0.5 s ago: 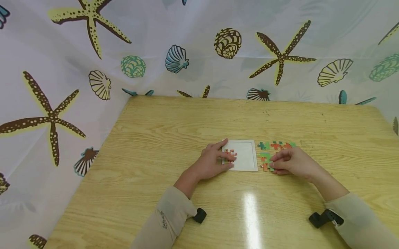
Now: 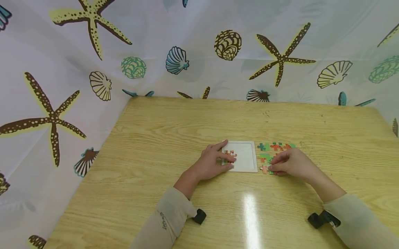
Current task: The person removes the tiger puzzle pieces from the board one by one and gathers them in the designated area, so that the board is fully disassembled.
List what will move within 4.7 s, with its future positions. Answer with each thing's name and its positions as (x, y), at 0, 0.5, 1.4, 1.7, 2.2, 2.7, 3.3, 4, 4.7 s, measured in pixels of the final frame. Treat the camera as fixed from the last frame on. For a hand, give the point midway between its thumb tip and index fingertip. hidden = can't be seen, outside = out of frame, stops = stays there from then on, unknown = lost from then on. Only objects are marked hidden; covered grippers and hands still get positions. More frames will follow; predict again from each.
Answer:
left hand: (220, 160) (220, 160) (218, 154) stops
right hand: (252, 163) (251, 164) (245, 161) (241, 160) (235, 160) (231, 159) (225, 154) stops

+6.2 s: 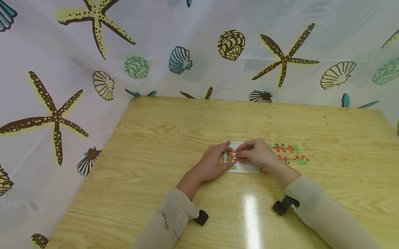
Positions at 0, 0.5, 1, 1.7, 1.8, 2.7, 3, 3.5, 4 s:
mostly orange tiger puzzle piece: (233, 156) (234, 155) (237, 155) (241, 158) (241, 158) (248, 160) (251, 161) (254, 163) (259, 164)
right hand: (222, 149) (224, 149) (226, 150) (231, 152) (231, 152) (237, 154) (240, 155) (242, 157) (246, 158)

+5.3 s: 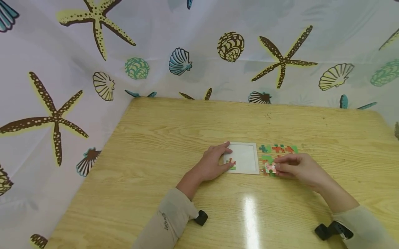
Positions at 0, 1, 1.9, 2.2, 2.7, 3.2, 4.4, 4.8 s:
mostly orange tiger puzzle piece: (271, 167) (281, 169) (282, 173) (282, 173) (282, 173) (282, 173) (282, 173) hidden
right hand: (257, 161) (266, 162) (266, 168) (267, 167) (267, 163) (260, 161) (245, 156) (235, 155)

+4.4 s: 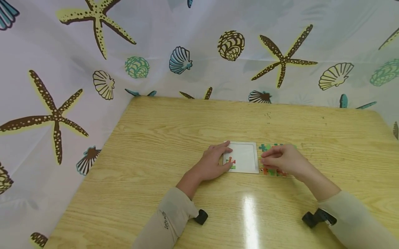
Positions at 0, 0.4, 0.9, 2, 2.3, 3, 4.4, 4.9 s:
mostly green corner puzzle piece: (231, 164) (231, 164) (231, 164) (231, 162) (231, 162) (233, 162) (248, 161) (254, 165)
right hand: (245, 155) (235, 154) (224, 152) (221, 153) (220, 152) (222, 154) (236, 155) (243, 159)

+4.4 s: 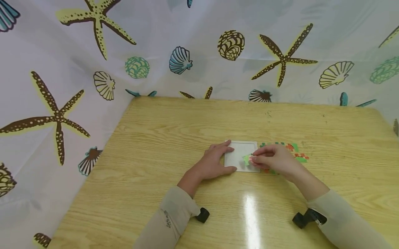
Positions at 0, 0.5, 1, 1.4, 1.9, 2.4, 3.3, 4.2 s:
mostly green corner puzzle piece: (248, 160) (255, 164) (259, 164) (265, 165) (272, 167) (280, 168) (291, 169) (299, 171)
right hand: (237, 154) (244, 158) (248, 159) (252, 158) (258, 159) (265, 160) (274, 162) (281, 163)

